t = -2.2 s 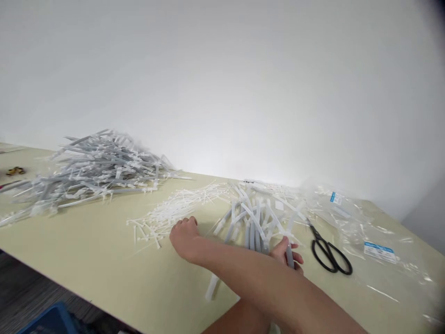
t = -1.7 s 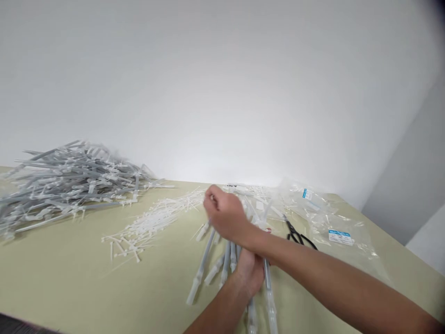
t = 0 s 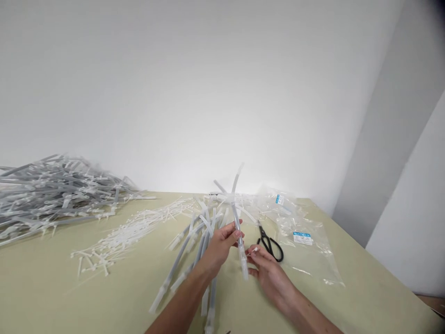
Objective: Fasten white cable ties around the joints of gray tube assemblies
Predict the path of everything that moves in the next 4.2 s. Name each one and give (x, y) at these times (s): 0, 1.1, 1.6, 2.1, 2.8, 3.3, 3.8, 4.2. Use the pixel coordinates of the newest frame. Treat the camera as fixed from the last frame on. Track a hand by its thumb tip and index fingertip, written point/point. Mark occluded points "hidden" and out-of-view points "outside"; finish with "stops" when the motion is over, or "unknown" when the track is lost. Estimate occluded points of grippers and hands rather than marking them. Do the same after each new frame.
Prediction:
gray Y-shaped tube assembly: (235, 213) (234, 219) (232, 220) (234, 222) (239, 224) (242, 226) (231, 223) (236, 226)
white cable tie: (250, 252) (240, 256) (242, 257) (240, 261) (237, 268) (241, 270) (245, 260) (250, 265)
left hand: (242, 231)/(246, 223) (244, 238)/(243, 229) (242, 237)/(242, 237) (245, 241)/(244, 240) (248, 247)/(247, 242) (250, 252)/(248, 244) (243, 241)/(241, 236) (248, 248)/(245, 242)
right hand: (253, 252)/(252, 254) (252, 250)/(243, 253) (252, 253)/(247, 254) (251, 257)/(246, 256) (250, 265)/(243, 266) (248, 273)/(244, 264) (259, 253)/(249, 263) (253, 265)/(248, 265)

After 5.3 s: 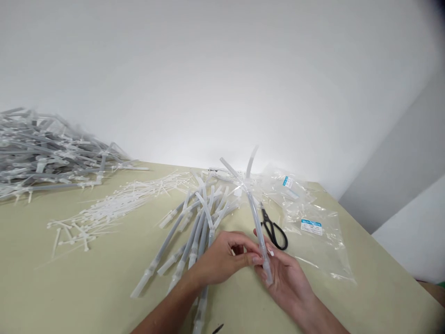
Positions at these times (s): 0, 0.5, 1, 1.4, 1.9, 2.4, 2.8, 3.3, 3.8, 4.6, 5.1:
gray Y-shaped tube assembly: (253, 207) (248, 209) (246, 210) (244, 209) (246, 207) (248, 208) (242, 212) (243, 210) (241, 211) (243, 212) (247, 210)
white cable tie: (261, 256) (260, 257) (259, 254) (256, 253) (258, 250) (259, 249) (253, 257) (260, 257) (251, 247) (251, 250) (253, 245)
left hand: (263, 260)/(265, 260) (265, 261)/(262, 268) (261, 257)/(258, 256) (251, 258)/(253, 256) (256, 249)/(253, 251) (257, 249)/(255, 247) (252, 239)/(250, 236) (253, 240)/(252, 236) (244, 232)/(245, 226) (249, 234)/(246, 229) (255, 244)/(252, 225)
right hand: (264, 247)/(260, 235) (260, 248)/(254, 240) (261, 246)/(255, 238) (259, 246)/(255, 239) (263, 246)/(257, 238) (263, 243)/(255, 240) (257, 249)/(251, 236) (255, 252)/(248, 246) (255, 251)/(249, 255) (250, 253)/(244, 258) (253, 251)/(247, 252)

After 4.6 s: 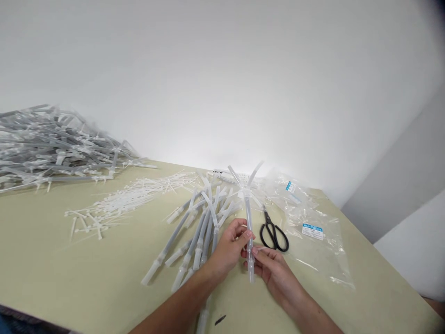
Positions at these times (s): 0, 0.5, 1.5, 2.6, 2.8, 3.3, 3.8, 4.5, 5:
gray Y-shaped tube assembly: (248, 211) (252, 209) (245, 203) (247, 203) (249, 200) (242, 194) (237, 186) (238, 198) (245, 198)
white cable tie: (254, 247) (257, 242) (253, 236) (254, 239) (254, 238) (252, 231) (237, 223) (239, 233) (244, 236)
left hand: (254, 232)/(250, 228) (259, 240)/(256, 224) (254, 237)/(254, 231) (255, 236)/(256, 228) (254, 236)/(256, 226) (245, 228)/(249, 216) (234, 219)/(240, 207) (236, 230)/(244, 218) (239, 234)/(246, 222)
right hand: (253, 249)/(248, 254) (256, 248)/(251, 249) (262, 240)/(256, 236) (265, 239)/(261, 243) (264, 240)/(259, 242) (266, 235)/(256, 237) (254, 246)/(248, 249) (73, 261)/(89, 244) (102, 235)/(100, 235)

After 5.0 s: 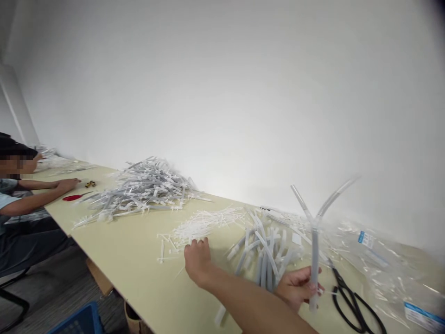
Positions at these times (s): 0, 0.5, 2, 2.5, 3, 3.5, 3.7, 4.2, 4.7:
gray Y-shaped tube assembly: (315, 244) (299, 231) (294, 230) (304, 234) (303, 235) (302, 233) (303, 236) (306, 238) (308, 238)
white cable tie: (321, 289) (314, 276) (314, 270) (318, 275) (319, 274) (319, 273) (320, 275) (327, 281) (329, 283)
white cable tie: (194, 243) (336, 273) (325, 287) (324, 290) (319, 295) (317, 296) (311, 301) (316, 309) (323, 309)
left hand: (315, 285)/(319, 272) (311, 269)/(310, 253) (312, 269)/(309, 252) (318, 275)/(316, 255) (319, 276)/(315, 256) (318, 273)/(313, 256) (319, 275)/(314, 258) (321, 277)/(319, 259) (323, 277)/(319, 259)
right hand: (191, 255)/(188, 254) (337, 276)/(328, 273) (334, 291)/(321, 289) (333, 293)/(326, 295) (329, 295)/(320, 291) (328, 297)/(316, 295) (326, 301)/(319, 300) (327, 302)/(312, 304) (333, 301)/(315, 305)

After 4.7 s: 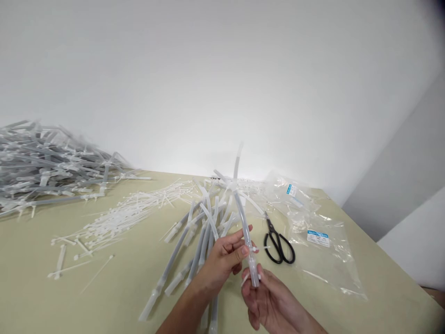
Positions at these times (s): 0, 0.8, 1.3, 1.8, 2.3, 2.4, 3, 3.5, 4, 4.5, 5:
gray Y-shaped tube assembly: (241, 210) (250, 215) (253, 214) (277, 205) (269, 209) (273, 209) (282, 215) (288, 214) (294, 214) (323, 233) (322, 236)
white cable tie: (256, 250) (264, 263) (262, 263) (278, 249) (278, 247) (279, 249) (281, 253) (284, 256) stops
white cable tie: (249, 277) (251, 291) (250, 289) (266, 286) (264, 277) (264, 276) (264, 280) (268, 280) (268, 281) (260, 264) (260, 261)
left hand: (250, 249)/(251, 227) (257, 261)/(260, 238) (260, 268)/(264, 245) (264, 284)/(266, 285) (261, 271)/(257, 277) (261, 270)/(257, 276) (261, 272)/(255, 278) (265, 276)/(260, 279) (269, 283)/(254, 279) (259, 265)/(260, 267) (260, 261)/(264, 262)
right hand: (258, 267)/(242, 276) (257, 282)/(248, 290) (256, 291)/(248, 292) (270, 271)/(264, 276) (267, 268)/(263, 268) (267, 271)/(262, 268) (267, 273)/(263, 271) (267, 279)/(266, 275) (267, 278)/(263, 272) (260, 262)/(262, 259) (261, 258)/(262, 258)

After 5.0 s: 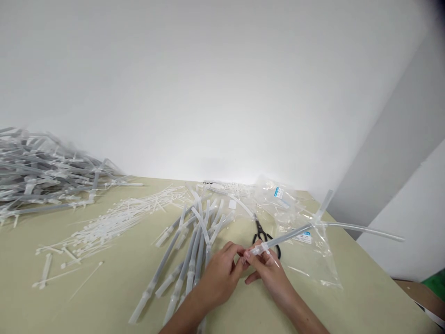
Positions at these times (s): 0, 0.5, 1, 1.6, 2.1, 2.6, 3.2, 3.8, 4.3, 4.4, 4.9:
gray Y-shaped tube assembly: (299, 231) (291, 227) (291, 224) (271, 222) (264, 227) (259, 230) (259, 232) (257, 228) (223, 210) (227, 206) (233, 205)
white cable tie: (269, 251) (268, 250) (265, 249) (261, 249) (257, 247) (251, 247) (252, 249) (252, 246) (235, 236) (236, 236) (239, 237)
left hand: (245, 257)/(250, 259) (243, 255)/(248, 261) (245, 254)/(245, 260) (251, 274)/(254, 250) (251, 262)/(255, 252) (249, 257)/(249, 252) (244, 251)/(251, 256) (246, 256)/(248, 252) (241, 256)/(244, 237) (242, 259)/(246, 239) (244, 266)/(249, 244)
right hand: (246, 254)/(248, 255) (246, 253)/(250, 258) (245, 254)/(248, 258) (247, 266)/(249, 271) (247, 255)/(257, 273) (247, 254)/(250, 267) (251, 257)/(254, 265) (253, 256)/(261, 271) stops

